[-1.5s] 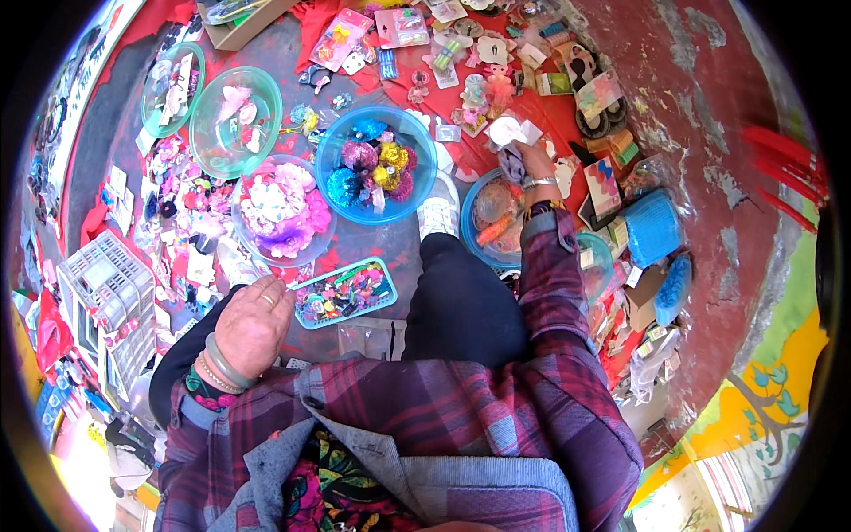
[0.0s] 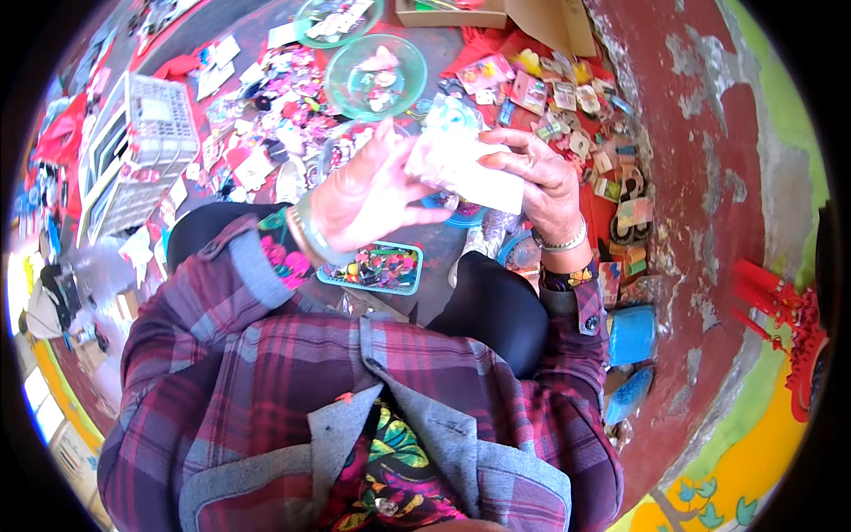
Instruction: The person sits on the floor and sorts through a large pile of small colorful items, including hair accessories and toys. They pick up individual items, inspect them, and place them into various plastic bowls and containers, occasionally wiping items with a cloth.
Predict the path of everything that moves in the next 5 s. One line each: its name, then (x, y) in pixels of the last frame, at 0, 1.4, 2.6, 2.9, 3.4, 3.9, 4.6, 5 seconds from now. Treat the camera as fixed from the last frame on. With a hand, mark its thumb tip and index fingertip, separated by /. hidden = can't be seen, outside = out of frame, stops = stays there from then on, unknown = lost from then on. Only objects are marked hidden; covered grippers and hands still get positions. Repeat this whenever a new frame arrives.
gray-purple cloth: hidden (378, 140) (459, 185) (479, 197) (486, 251) (494, 281) (478, 258) (484, 254)
clear packet of blue and pink clips on white card: (468, 162) (368, 177) (399, 112) (413, 122) (409, 214) (409, 271) (403, 207) (410, 203)
left hand: (385, 121)/(450, 138) (393, 153)/(419, 131) (326, 96)/(351, 104) (361, 145)/(365, 99) (393, 214)/(416, 215) (393, 272)/(410, 275) (383, 215)/(405, 215) (394, 228)/(411, 218)
right hand: (508, 179)/(490, 161) (399, 133)/(393, 111) (471, 126)/(466, 107) (484, 128)/(471, 109) (463, 206)/(458, 204) (463, 246)/(471, 245) (458, 207)/(453, 194) (464, 214)/(459, 208)

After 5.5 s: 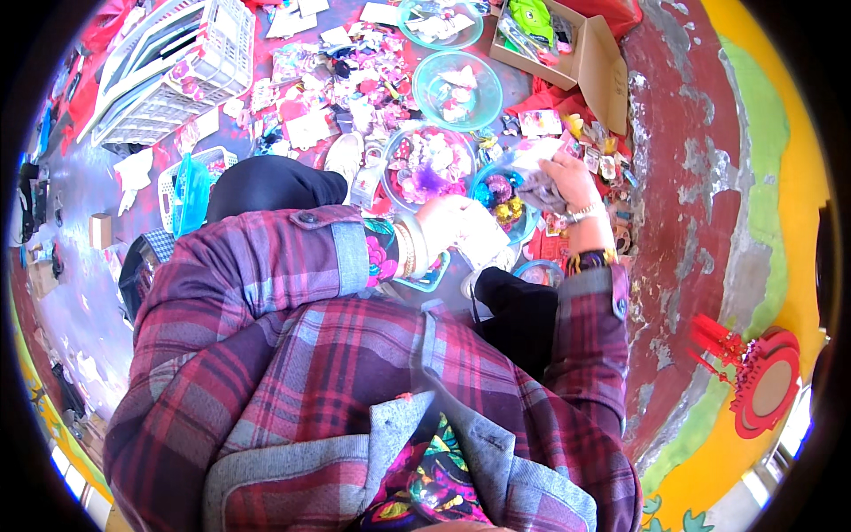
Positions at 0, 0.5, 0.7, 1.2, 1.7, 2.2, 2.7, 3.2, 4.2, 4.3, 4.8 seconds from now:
gray-purple cloth: (539, 192) (505, 111) (491, 113) (515, 139) (589, 209) (593, 222) (567, 253) (572, 259) (554, 171) (552, 167) (560, 193)
clear packet of blue and pink clips on white card: (532, 157) (495, 86) (482, 90) (470, 115) stops
white card with pale pink hair accessory: (481, 237) (479, 227) (471, 228) (479, 193) (515, 162) (530, 161) (450, 120) hidden hidden hidden hidden
small hair clip: hidden hidden hidden hidden (604, 168) (615, 175) (572, 204) (574, 221) (544, 191) (544, 187) (533, 169)
left hand: (474, 229)/(487, 211) (471, 228)/(483, 218) (468, 233)/(480, 219) (481, 193)/(494, 177) (510, 172)/(526, 151) (517, 168)/(535, 146) (442, 118)/(449, 109) (435, 54)/(431, 53) (539, 180)/(540, 188) (538, 176)/(539, 185) (521, 155)/(528, 164)
right hand: (544, 164)/(547, 167) (499, 90)/(498, 91) (487, 94)/(488, 96) (508, 114)/(505, 118) (611, 181)/(602, 173) (615, 191)/(605, 183) (593, 211)/(581, 199) (589, 225)/(578, 216) (560, 157)/(557, 159) (558, 153)/(556, 154) (547, 135)/(554, 133)

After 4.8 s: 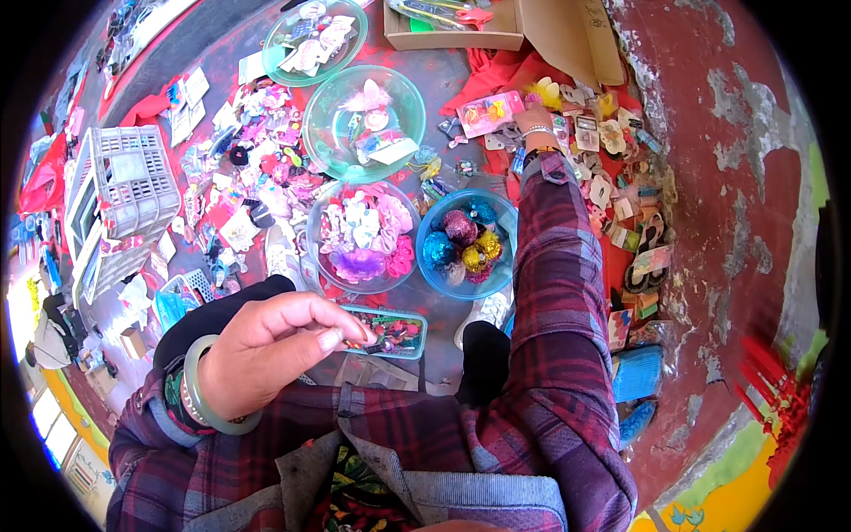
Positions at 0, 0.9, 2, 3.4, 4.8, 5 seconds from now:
gray-purple cloth: (542, 205) (570, 300) (563, 382) (507, 214) (550, 174) (552, 181)
small hair clip: (362, 342) (396, 351) (399, 347) (391, 389) (393, 373) (390, 370)
pink packet of colorful hair ties: (489, 113) (568, 237) (557, 355) hidden hidden hidden
left hand: (328, 336)/(353, 336) (383, 345)/(397, 343) (386, 338)/(402, 335) (369, 385)/(388, 382) (371, 371)/(389, 367) (365, 368)/(384, 365)
right hand: (514, 116)/(525, 108) (579, 269)/(580, 260) (574, 367)/(575, 360) (518, 172)/(523, 169) (566, 166)/(562, 171) (567, 171)/(567, 177)

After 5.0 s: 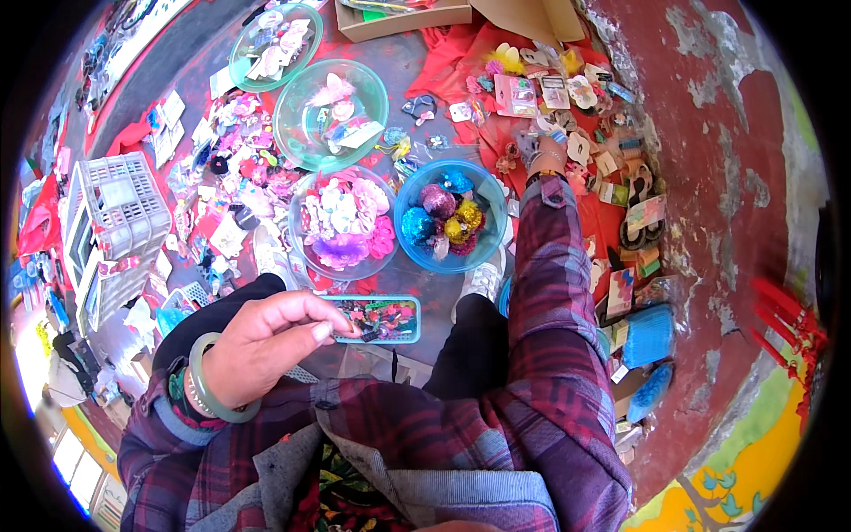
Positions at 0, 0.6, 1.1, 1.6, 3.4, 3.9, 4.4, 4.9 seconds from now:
gray-purple cloth: (527, 146) (480, 195) (368, 314) hidden (585, 326) (545, 367) (551, 326) (347, 459)
card of blue striped hair clips: (551, 130) (541, 131) (320, 238) (262, 261) (325, 336) (362, 316) (389, 349) (369, 389)
card of green striped hair clips: hidden hidden (292, 260) (286, 304) (323, 362) (331, 342) (354, 377) (358, 423)
small orange and pink hair clip card: hidden hidden hidden hidden (597, 282) (562, 335) hidden hidden
left hand: (324, 330)/(345, 327) (321, 322)/(341, 318) (303, 268)/(306, 229) (255, 243)/(273, 220) (317, 338)/(343, 289) (354, 320)/(382, 280) (383, 371)/(414, 314) (381, 414)/(404, 398)
right hand: (540, 134)/(542, 140) (540, 143)/(546, 139) (321, 280)/(313, 244) (421, 128)/(419, 120) (595, 307)/(594, 301) (560, 350)/(550, 346) (575, 315)/(556, 304) (383, 458)/(364, 473)

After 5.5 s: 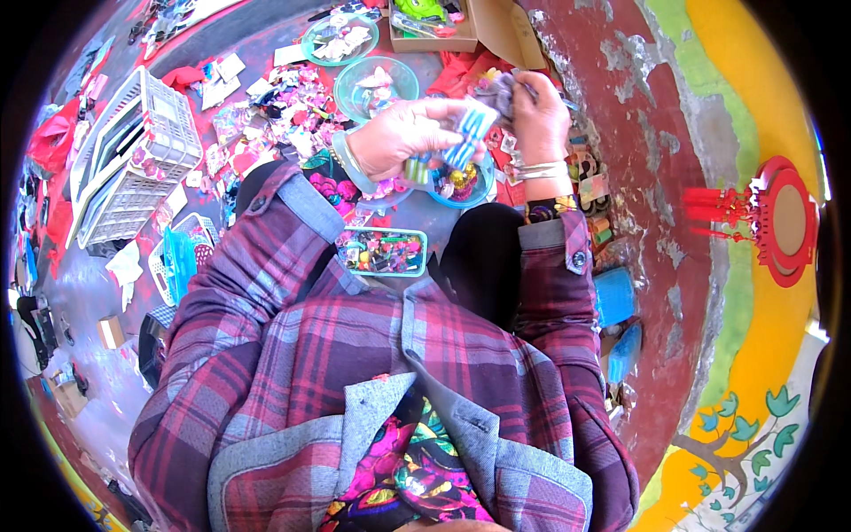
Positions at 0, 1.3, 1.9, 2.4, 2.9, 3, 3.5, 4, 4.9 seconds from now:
gray-purple cloth: (496, 94) (469, 92) (516, 104) (528, 136) (602, 246) (614, 302) (514, 381) (507, 352) (454, 178)
card of blue striped hair clips: (469, 133) (441, 115) (463, 111) (466, 119) (596, 206) (615, 271) (505, 368) (505, 341) hidden
card of green striped hair clips: (420, 166) (439, 155) (434, 155) (429, 159) (432, 148) (422, 146) (424, 139) (412, 145) (485, 143)
left hand: (457, 134)/(478, 118) (450, 95)/(466, 93) (454, 98)/(466, 109) (458, 106)/(477, 107) (459, 116)/(469, 115) (440, 113)/(451, 106) (428, 132)/(433, 124) (425, 131)/(434, 131) (468, 171)/(491, 152)
right hand: (519, 86)/(520, 80) (481, 95)/(488, 79) (525, 99)/(527, 91) (543, 117)/(540, 115) (607, 229)/(608, 213) (618, 287)/(621, 276) (518, 369)/(518, 367) (521, 350)/(527, 343) (469, 199)/(465, 191)

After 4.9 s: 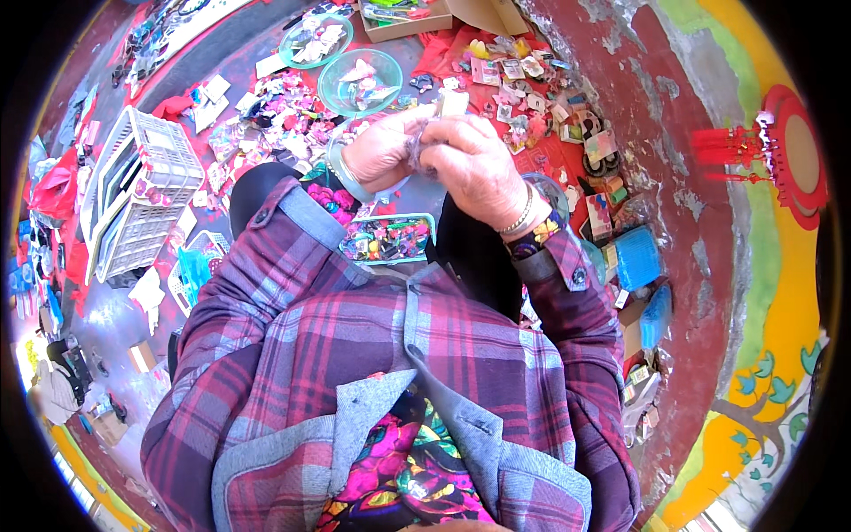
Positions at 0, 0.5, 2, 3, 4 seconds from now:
gray-purple cloth: (419, 146) (508, 101) (468, 172) (492, 298) (509, 326)
card of green striped hair clips: (451, 106) (448, 133) (435, 98) (507, 277) (525, 297)
left hand: (437, 138)/(461, 115) (442, 145)/(467, 118) (435, 116)/(441, 81) (417, 117)/(429, 117) (412, 117)/(426, 120)
right hand: (440, 165)/(432, 158) (531, 96)/(526, 85) (469, 130)/(469, 120) (510, 286)/(509, 287) (521, 309)/(535, 320)

